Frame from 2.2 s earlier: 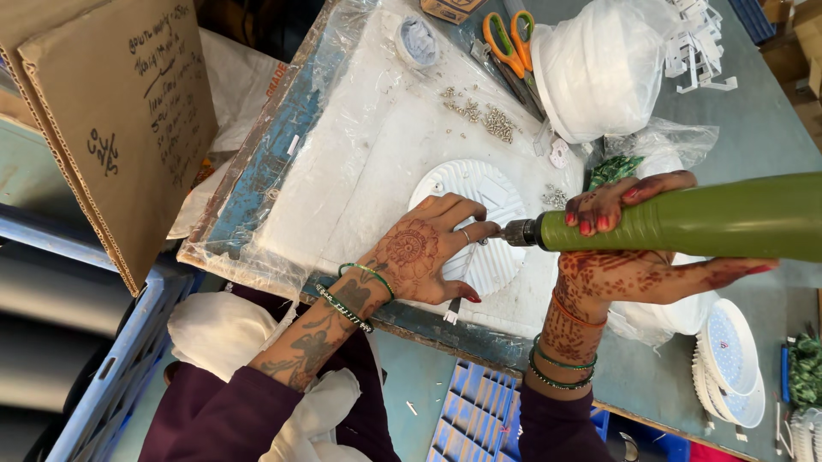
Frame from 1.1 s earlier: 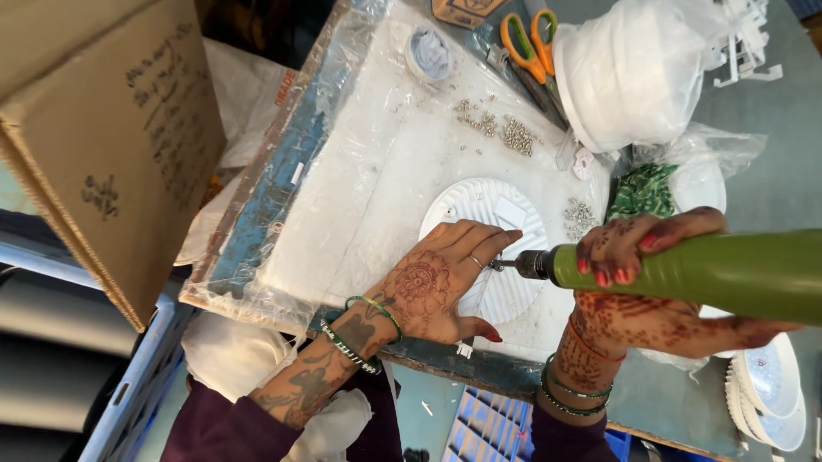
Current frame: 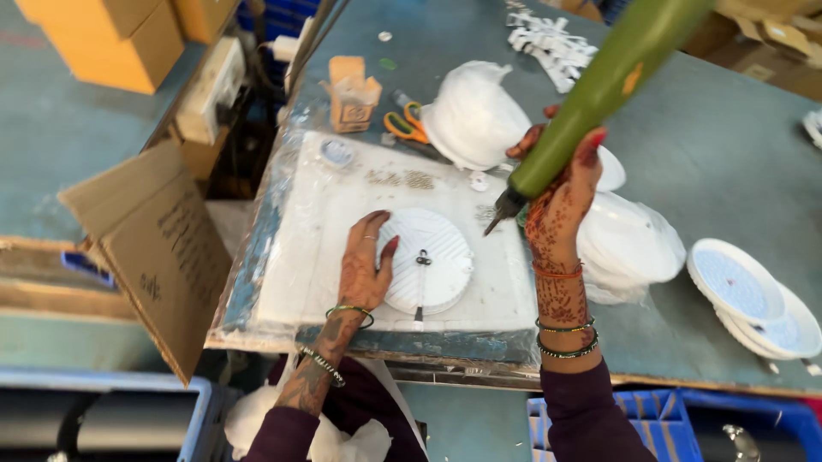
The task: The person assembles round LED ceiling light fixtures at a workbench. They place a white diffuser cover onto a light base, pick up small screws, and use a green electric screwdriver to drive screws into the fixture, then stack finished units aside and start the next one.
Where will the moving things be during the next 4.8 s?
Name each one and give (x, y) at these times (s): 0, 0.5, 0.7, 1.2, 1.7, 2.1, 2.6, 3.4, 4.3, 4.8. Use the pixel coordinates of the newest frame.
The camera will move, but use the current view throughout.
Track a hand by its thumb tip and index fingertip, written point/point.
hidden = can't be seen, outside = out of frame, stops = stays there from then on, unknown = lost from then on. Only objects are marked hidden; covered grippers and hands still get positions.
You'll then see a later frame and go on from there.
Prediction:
green electric screwdriver: (588, 109) (515, 100) stops
round LED light base: (421, 261) (415, 262) (419, 261) (460, 287) (452, 293) (434, 291) stops
green patterned cloth: (524, 216) (524, 216) (524, 216) (524, 216) (527, 198) (551, 236) (446, 319) (428, 285) (417, 302) (431, 273)
left hand: (396, 245)/(386, 214) (368, 235)/(361, 212) (383, 232)/(375, 213) (415, 284)/(410, 259) (431, 351)/(441, 326) (373, 266)/(357, 252) (371, 278)/(369, 256) (381, 276)/(379, 256) stops
right hand: (603, 147)/(549, 128) (427, 275)/(446, 255) (442, 267)/(449, 251) (494, 279)/(479, 261) (514, 207)/(528, 179) (562, 236)/(566, 216) (448, 328)/(445, 312) (453, 298)/(440, 287) (430, 322)/(409, 321) (444, 291)/(420, 282)

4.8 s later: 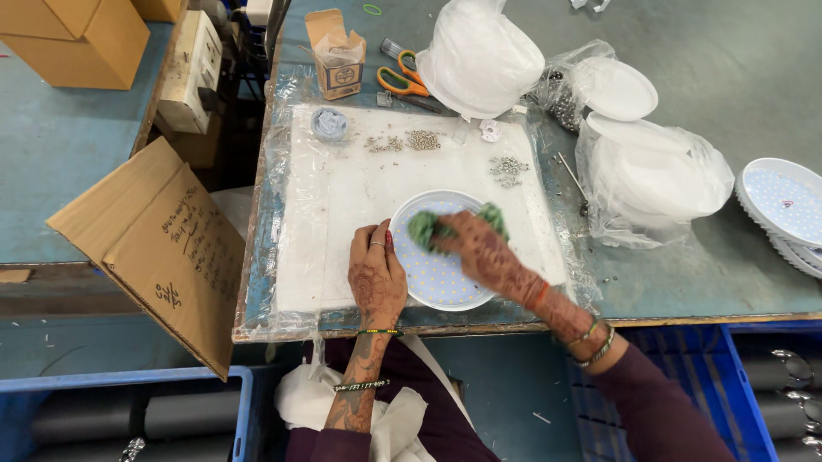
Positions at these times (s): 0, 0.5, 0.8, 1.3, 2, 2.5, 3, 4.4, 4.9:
round LED light base: (446, 250) (448, 249) (448, 250) (449, 250) (447, 248) (457, 270) stops
green patterned cloth: (447, 228) (473, 207) (469, 282) (568, 199) (581, 204) stops
white round diffuser cover: (664, 175) (664, 175) (664, 175) (664, 175) (664, 98) (465, 229) (421, 214) (446, 242) (448, 243)
left hand: (388, 241)/(388, 221) (386, 237)/(388, 220) (388, 236)/(389, 221) (384, 236)/(382, 220) (380, 236)/(371, 213) (455, 269)/(421, 200) (335, 217)/(344, 187) (394, 270)/(407, 210) (395, 272)/(411, 208)
right hand: (463, 245)/(436, 239) (486, 230)/(458, 216) (484, 310)/(454, 292) (567, 217)/(560, 188) (720, 113)/(726, 102) (511, 217)/(487, 199) (510, 236)/(484, 194) (486, 289)/(504, 229) (483, 294)/(501, 235)

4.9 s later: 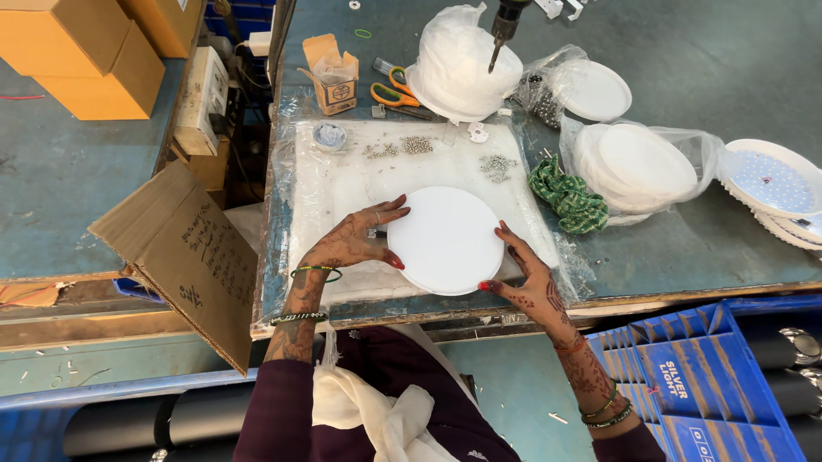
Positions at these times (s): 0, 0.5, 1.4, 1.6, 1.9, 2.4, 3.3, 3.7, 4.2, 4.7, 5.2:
round LED light base: (446, 246) (445, 244) (480, 203) (463, 223) (474, 239) (459, 247) (444, 228) (435, 229) (422, 238) (417, 247) (409, 244)
white round diffuser cover: (446, 239) (445, 241) (461, 222) (445, 241) (452, 265) (446, 304) (444, 286) (444, 286) (449, 287) stops
left hand: (398, 270)/(410, 210) (411, 271)/(412, 211) (418, 241)/(404, 194) (419, 254)/(403, 213) (440, 280)/(429, 237) (437, 311)/(441, 273) (423, 301)/(426, 259) (425, 298)/(429, 254) (431, 298)/(437, 254) (431, 294)/(446, 254) (435, 296)/(444, 255)
right hand: (482, 286)/(496, 230) (482, 283)/(489, 241) (480, 240)/(491, 202) (465, 248)/(474, 215) (471, 264)/(468, 235) (471, 284)/(467, 256) (451, 291)/(455, 256) (454, 293)/(458, 258) (465, 298)/(469, 259) (468, 292)/(479, 262) (464, 291)/(480, 264)

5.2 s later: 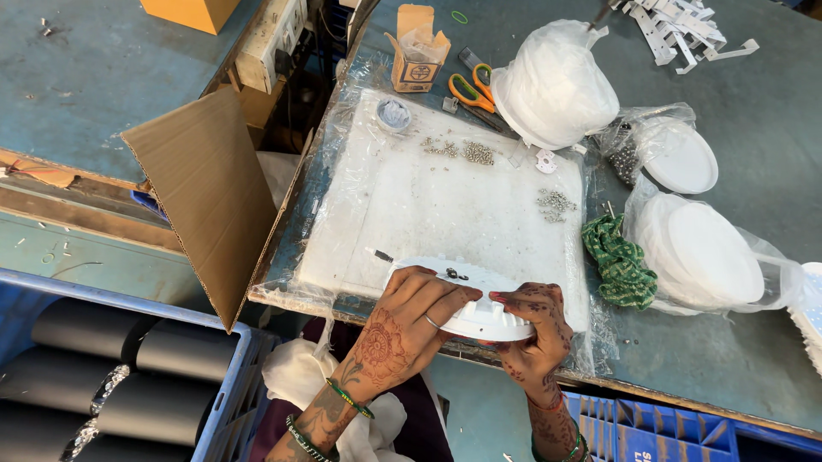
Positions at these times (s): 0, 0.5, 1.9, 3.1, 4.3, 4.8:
round LED light base: (465, 298) (464, 299) (475, 260) (482, 260) (483, 251) (486, 245)
white round diffuser cover: (473, 334) (471, 335) (479, 270) (488, 268) (487, 263) (494, 258)
small silver screw: hidden hidden (533, 208) (534, 207) (500, 252) (499, 241)
left hand: (449, 326)/(475, 290) (444, 323)/(474, 290) (473, 282)/(482, 239) (485, 277)/(490, 237) (498, 269)/(505, 224) (492, 252)/(498, 227)
right hand: (479, 330)/(505, 308) (482, 331)/(504, 307) (536, 211)/(534, 208) (536, 206)/(539, 201) (529, 271)/(504, 256) (569, 176)/(568, 165)

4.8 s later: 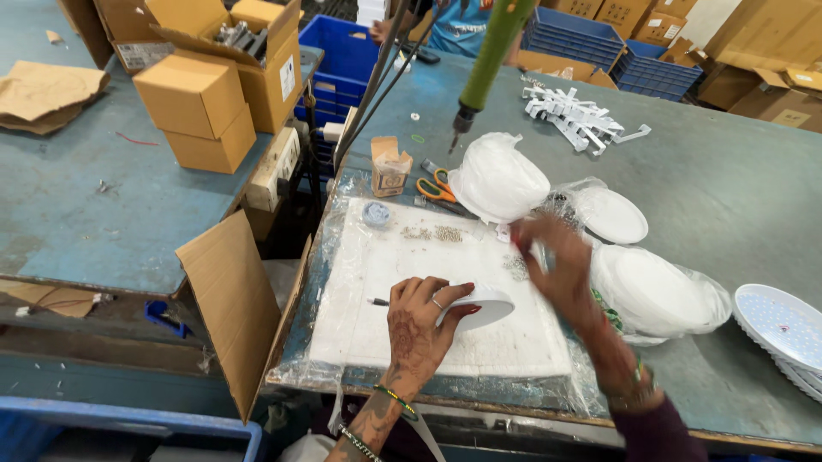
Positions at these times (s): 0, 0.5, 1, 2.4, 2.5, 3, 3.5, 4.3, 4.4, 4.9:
green electric screwdriver: (491, 54) (500, 27) (577, 130) (563, 149) (563, 152) (611, 109) (470, 104) stops
round LED light base: (462, 303) (452, 298) (458, 300) (462, 304) (462, 304) (444, 298) (428, 301) (445, 352) stops
white round diffuser cover: (471, 313) (461, 306) (465, 306) (468, 308) (469, 309) (449, 306) (423, 310) (445, 380) stops
small silver screw: (472, 298) (469, 290) (467, 282) (466, 283) (465, 285) hidden hidden hidden hidden hidden
left hand: (469, 308)/(469, 286) (459, 294)/(456, 272) (464, 291)/(463, 269) (469, 297)/(465, 274) (467, 298)/(463, 274) (436, 293)/(424, 267) (362, 311)/(353, 288) (441, 384)/(446, 347) (436, 387)/(445, 351) (433, 386)/(453, 341)
right hand: (516, 239)/(512, 231) (518, 17)/(481, 26) (621, 142)/(523, 181) (598, 163)/(510, 201) (595, 171)/(508, 206) (614, 181)/(595, 145) (459, 337)/(478, 312) (478, 373)/(462, 341) (478, 376)/(459, 344) (476, 388)/(466, 338)

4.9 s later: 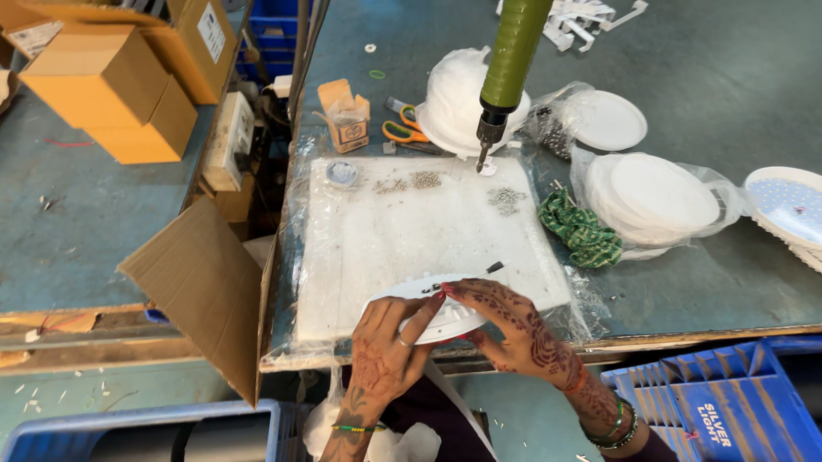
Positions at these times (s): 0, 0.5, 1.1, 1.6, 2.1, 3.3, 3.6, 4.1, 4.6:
round LED light base: (434, 308) (438, 285) (445, 281) (446, 279) (437, 285) (431, 252) (433, 257) (437, 258) (435, 250)
white round diffuser cover: (439, 332) (443, 296) (450, 291) (451, 289) (442, 294) (439, 266) stops
small silver screw: hidden hidden (515, 215) (515, 203) (451, 278) (448, 250) stops
left hand: (427, 341)/(437, 295) (424, 308)/(430, 266) (436, 303)/(442, 260) (443, 300)/(447, 258) (443, 301)/(450, 256) (438, 268)/(441, 246) (445, 269)/(440, 249) (454, 269)/(443, 248) (442, 264)/(442, 245)
right hand: (471, 334)/(451, 290) (532, 213)/(524, 205) (519, 216)/(520, 210) (523, 204)/(519, 195) (469, 295)/(454, 283) (485, 270)/(455, 257) (468, 262)/(454, 254) (474, 258)/(458, 250) (487, 263)/(455, 256)

